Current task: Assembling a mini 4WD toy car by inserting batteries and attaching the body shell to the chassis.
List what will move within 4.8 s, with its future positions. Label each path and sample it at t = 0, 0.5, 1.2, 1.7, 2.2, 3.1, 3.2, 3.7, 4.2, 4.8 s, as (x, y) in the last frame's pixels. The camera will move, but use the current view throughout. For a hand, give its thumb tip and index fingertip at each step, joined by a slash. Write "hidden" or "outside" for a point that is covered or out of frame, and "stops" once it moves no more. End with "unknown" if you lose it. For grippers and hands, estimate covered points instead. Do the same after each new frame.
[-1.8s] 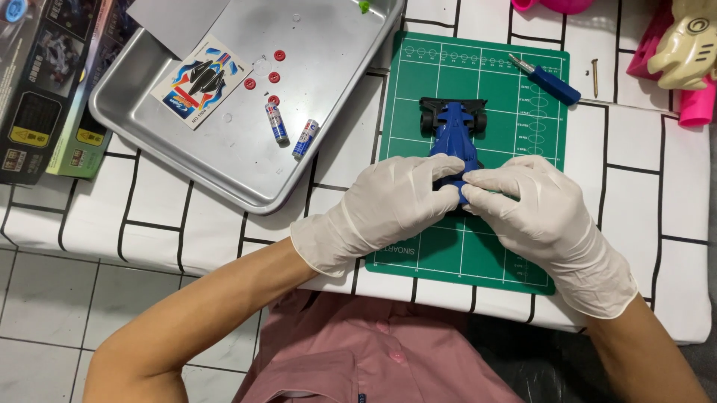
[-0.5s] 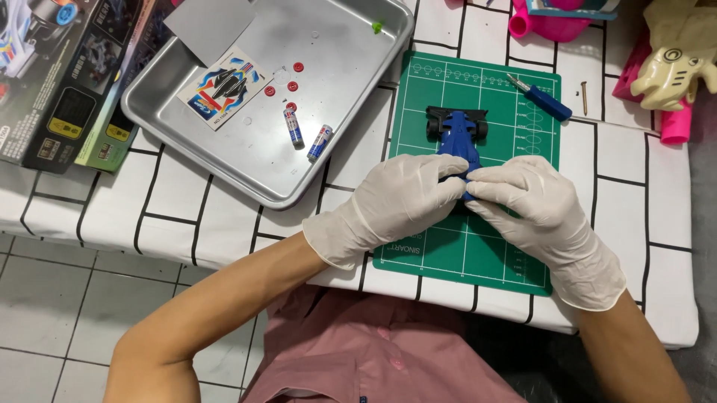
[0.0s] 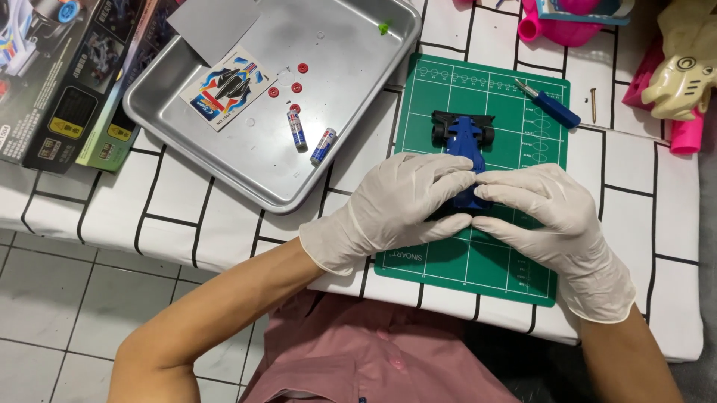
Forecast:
small red roller: (295, 109) (295, 109) (295, 109) (297, 108) (431, 202) (430, 222) stops
small red roller: (273, 92) (273, 92) (273, 92) (273, 92) (273, 92) (273, 92) (273, 92) (273, 92) (273, 91) (411, 99)
blue and silver AA battery: (297, 131) (276, 141) (245, 156) (252, 163) (319, 111) stops
left hand: (472, 215)/(477, 172) (342, 97)/(349, 89) (267, 100)/(273, 93) (288, 113)/(294, 105) (424, 207)/(430, 194) (426, 220)/(434, 213) (425, 220)/(434, 217) (314, 108)/(324, 88) (270, 94)/(274, 87) (413, 101)/(417, 93)
right hand: (470, 218)/(480, 188) (518, 187)/(534, 165) (542, 171)/(552, 155) (566, 156)/(574, 139) (577, 141)/(584, 125) (541, 117)/(546, 99) (539, 120)/(544, 102) (544, 118)/(549, 99) (549, 119)/(551, 98) (549, 126)/(554, 102)

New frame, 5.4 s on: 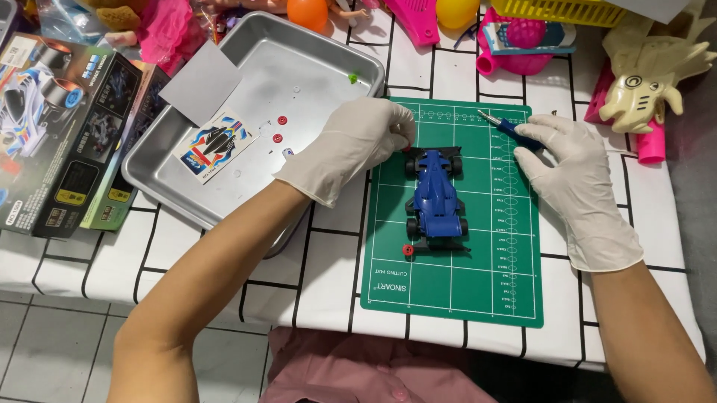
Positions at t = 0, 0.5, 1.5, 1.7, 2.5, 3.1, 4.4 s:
small red roller: (282, 120) (282, 120) (282, 120) (282, 120) (282, 120) (283, 119) (462, 145)
left hand: (396, 144)/(408, 147) (398, 143)/(409, 148) (397, 138)/(412, 144) (394, 138)/(410, 145) (318, 65)/(291, 4) (277, 123)/(286, 100) (454, 146)/(490, 125)

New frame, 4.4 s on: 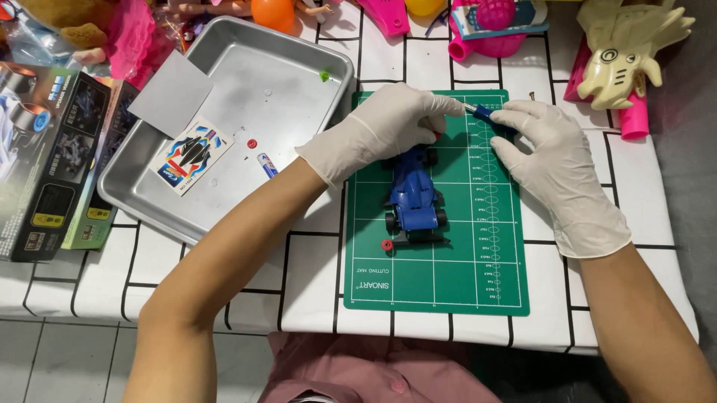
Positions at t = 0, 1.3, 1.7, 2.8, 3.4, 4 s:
small red roller: (252, 143) (252, 143) (252, 143) (306, 138) hidden hidden
left hand: (429, 136)/(462, 112) (405, 114)/(440, 97) (254, 125)/(265, 100) (300, 141)/(324, 112) (457, 221)/(497, 232) (449, 220)/(487, 226)

